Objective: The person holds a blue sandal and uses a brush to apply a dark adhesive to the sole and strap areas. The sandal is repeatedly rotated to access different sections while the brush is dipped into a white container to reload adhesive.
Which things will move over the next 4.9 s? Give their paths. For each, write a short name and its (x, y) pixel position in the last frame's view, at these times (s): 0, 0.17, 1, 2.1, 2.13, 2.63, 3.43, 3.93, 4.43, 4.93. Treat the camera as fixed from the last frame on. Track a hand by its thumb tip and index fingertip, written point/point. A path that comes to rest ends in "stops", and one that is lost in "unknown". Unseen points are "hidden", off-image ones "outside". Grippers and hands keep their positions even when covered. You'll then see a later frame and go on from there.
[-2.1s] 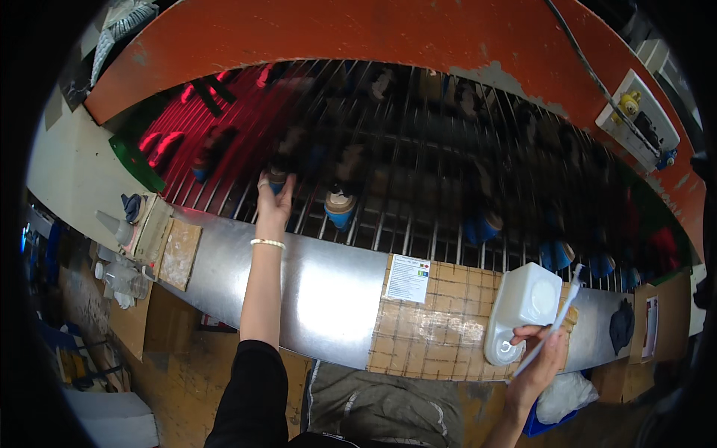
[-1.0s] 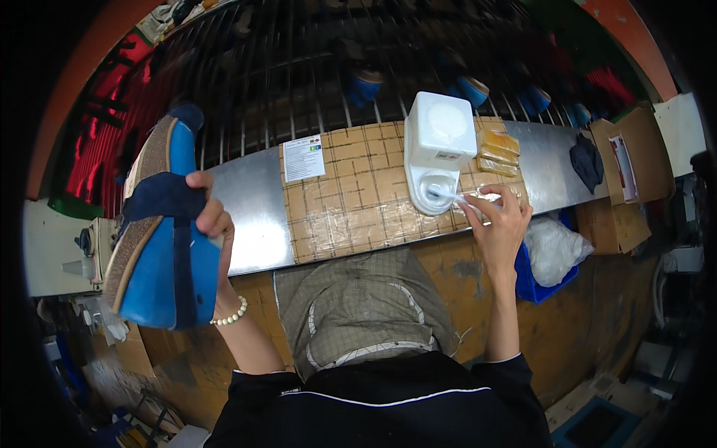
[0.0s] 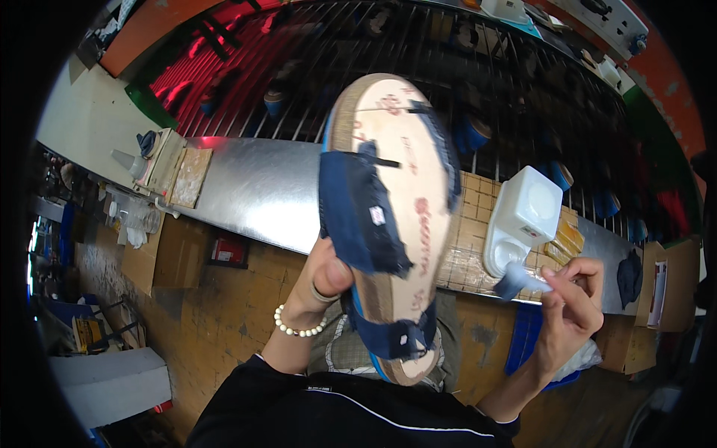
white-handled glue brush: (536, 283) (505, 291) (547, 202) (543, 308) (544, 309) (525, 319) (508, 275) (520, 278) (498, 309) (492, 327)
navy-strapped sandal on blue last: (387, 224) (412, 230) (452, 267) (467, 281) (467, 282) (455, 266) (427, 247) (431, 257) (430, 258) (424, 258)
left hand: (328, 243)/(366, 191) (356, 289)/(402, 200) (399, 403)/(443, 225) (401, 413)/(452, 235) (400, 413)/(452, 236) (387, 407)/(449, 233) (323, 278)/(438, 206) (342, 302)/(428, 213) (348, 234)/(453, 210) (354, 154)/(464, 188)
right hand: (536, 289)/(546, 266) (497, 305)/(528, 259) (549, 239)/(587, 203) (542, 303)/(564, 247) (542, 304)/(564, 248) (521, 315)/(549, 261) (523, 287)/(542, 241) (526, 277)/(547, 228) (500, 309)/(520, 255) (496, 328)/(511, 276)

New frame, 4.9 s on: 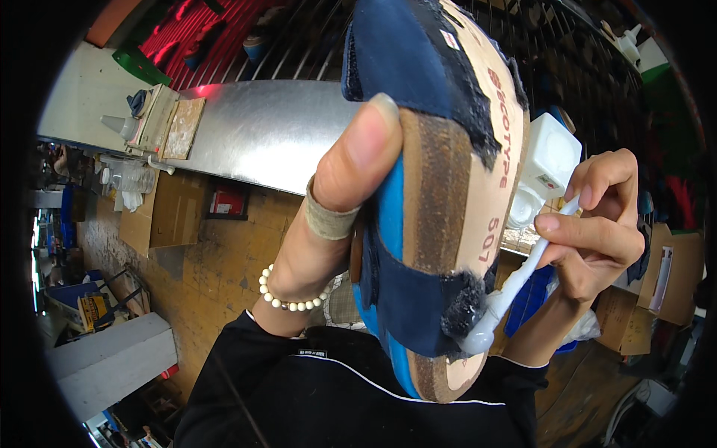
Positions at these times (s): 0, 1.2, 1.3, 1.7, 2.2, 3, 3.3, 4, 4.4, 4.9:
white-handled glue brush: (515, 282) (542, 257) (527, 267) (502, 291) (483, 299) (488, 321) (479, 310) (536, 221) (574, 233) (590, 202)
navy-strapped sandal on blue last: (435, 190) (326, 131) (330, 127) (313, 126) (327, 140) (383, 173) (403, 187) (195, 50) (360, 124) (471, 166)
left hand: (341, 29)/(486, 104) (179, 121)/(245, 64) (176, 129)/(236, 62) (191, 199)/(196, 99) (188, 116)/(260, 55) (265, 93)/(361, 56) (275, 99)/(371, 59) (108, 234)/outside (335, 159)/(287, 25) (415, 208)/(341, 11)
right hand: (519, 283)/(539, 220) (549, 261)/(554, 240) (527, 282)/(551, 239) (499, 305)/(546, 247) (484, 305)/(518, 251) (479, 312)/(500, 258) (476, 307)/(492, 258) (546, 232)/(555, 231) (572, 244)/(573, 234) (569, 237)/(630, 186)

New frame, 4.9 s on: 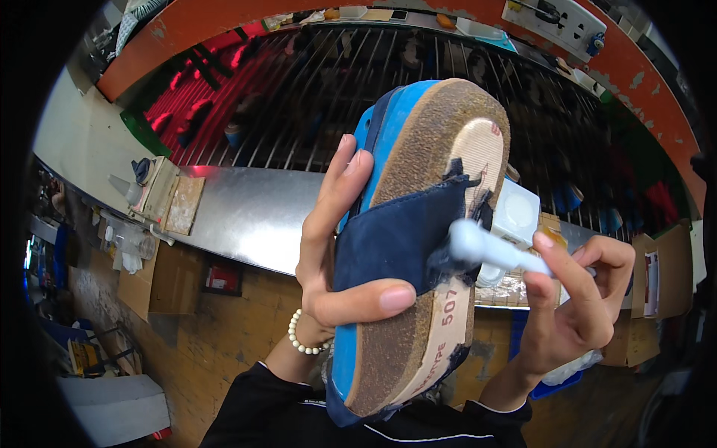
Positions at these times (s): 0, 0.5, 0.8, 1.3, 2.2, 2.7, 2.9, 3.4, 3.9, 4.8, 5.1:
white-handled glue brush: (510, 256) (555, 259) (548, 279) (534, 312) (509, 249) (491, 310) (484, 323) (479, 346) (512, 277) (447, 293) (460, 273)
navy-strapped sandal on blue last: (414, 252) (433, 270) (440, 276) (467, 264) (404, 250) (395, 250) (394, 248) (384, 244) (297, 237) (359, 243) (360, 245)
left hand: (376, 283)/(326, 139) (398, 307)/(362, 151) (405, 308)/(372, 155) (430, 291)/(400, 139) (376, 252)/(321, 144) (423, 251)/(329, 199) (445, 262)/(385, 279) (391, 204)/(352, 178) (321, 234)/(267, 165) (395, 236)/(334, 174) (393, 227)/(342, 179)
right hand: (497, 285)/(544, 235) (560, 268)/(593, 218) (551, 281)/(580, 225) (527, 315)/(555, 255) (511, 265)/(536, 222) (478, 320)/(504, 263) (470, 324)/(499, 272) (479, 331)/(505, 286) (516, 282)/(525, 280) (435, 320)/(471, 272) (451, 303)/(492, 256)

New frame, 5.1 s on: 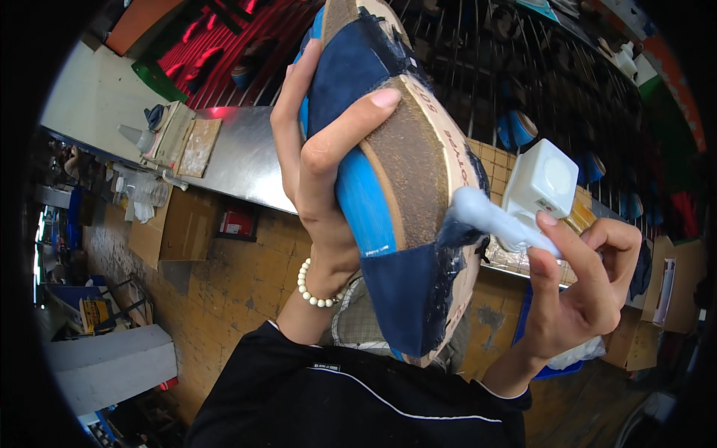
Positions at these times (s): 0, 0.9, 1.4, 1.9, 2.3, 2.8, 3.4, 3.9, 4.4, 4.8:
white-handled glue brush: (510, 230) (497, 319) (491, 278) (481, 307) (465, 318) (466, 284) (483, 310) (454, 245) (577, 163) (579, 190)
navy-strapped sandal on blue last: (398, 179) (423, 215) (393, 202) (386, 201) (444, 236) (429, 211) (418, 202) (405, 179) (313, 136) (305, 75)
left hand: (437, 165)/(383, 94) (452, 171)/(405, 93) (396, 143)/(294, 80) (382, 126)/(285, 79) (406, 125)/(363, 53) (416, 121)/(379, 59) (404, 114)/(357, 62) (420, 169)/(369, 105) (258, 186)/(300, 123) (303, 95)/(325, 99)
right hand: (495, 264)/(549, 215) (482, 322)/(514, 259) (473, 303)/(518, 254) (452, 315)/(492, 266) (447, 314)/(483, 264) (458, 308)/(491, 259) (463, 301)/(496, 255) (462, 257)/(490, 224) (563, 178)/(571, 169) (565, 205)/(569, 202)

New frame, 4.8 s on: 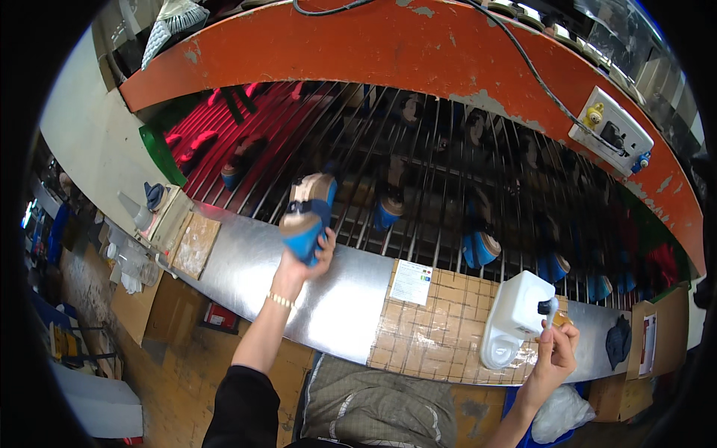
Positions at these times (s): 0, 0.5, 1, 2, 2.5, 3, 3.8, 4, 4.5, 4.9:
white-handled glue brush: (551, 316) (547, 317) (563, 348) (510, 360) (528, 378) (501, 379) (530, 386) (524, 402) (524, 418) (512, 424)
navy-strapped sandal on blue last: (308, 215) (307, 165) (293, 195) stops
navy-strapped sandal on blue last: (391, 196) (391, 196) (363, 204) (342, 381) (405, 362) (449, 379) (466, 396) (468, 397) (472, 399) (461, 394)
left hand: (299, 221)/(320, 228) (303, 172)/(301, 171) (360, 189)/(365, 185) (262, 331)/(345, 283) (354, 368)/(399, 316) (422, 445)/(443, 354) outside/(457, 357) outside/(457, 358) outside/(477, 356) outside/(465, 374)
right hand: (538, 331)/(542, 326) (536, 331)/(540, 327) (557, 365)/(560, 360) (519, 367)/(527, 364) (537, 379)/(540, 366) (497, 400)/(537, 365) (520, 389)/(556, 357) (516, 403)/(552, 365) (526, 416)/(547, 371) (513, 422)/(535, 383)

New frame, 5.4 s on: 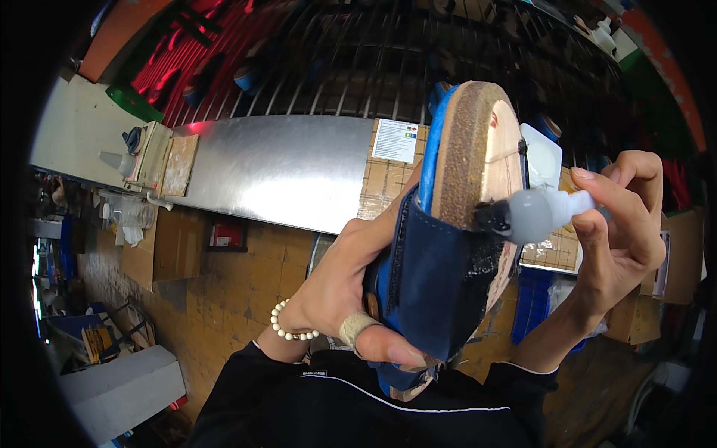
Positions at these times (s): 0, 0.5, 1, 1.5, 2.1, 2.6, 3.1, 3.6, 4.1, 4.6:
white-handled glue brush: (555, 209) (543, 269) (542, 286) (524, 303) (506, 270) (521, 210) (503, 273) (503, 296) (514, 313) (534, 234)
navy-strapped sandal on blue last: (454, 241) (458, 242) (464, 246) (453, 242) (401, 227) (421, 223) (420, 231) (418, 237) (394, 227) (330, 188)
left hand: (407, 371)/(454, 207) (417, 363)/(457, 191) (423, 368)/(460, 202) (418, 363)/(456, 204) (311, 194)/(427, 154) (312, 208)/(412, 163) (375, 199)/(466, 171) (309, 168)/(427, 132) (273, 164)/(361, 125) (227, 155)/(290, 105)
right hand: (558, 223)/(574, 172) (551, 264)/(571, 196) (544, 284)/(565, 219) (539, 301)/(556, 241) (509, 278)/(531, 221) (534, 230)/(557, 179) (507, 271)/(531, 208) (508, 295)/(521, 236) (517, 302)/(528, 258) (541, 245)/(551, 241)

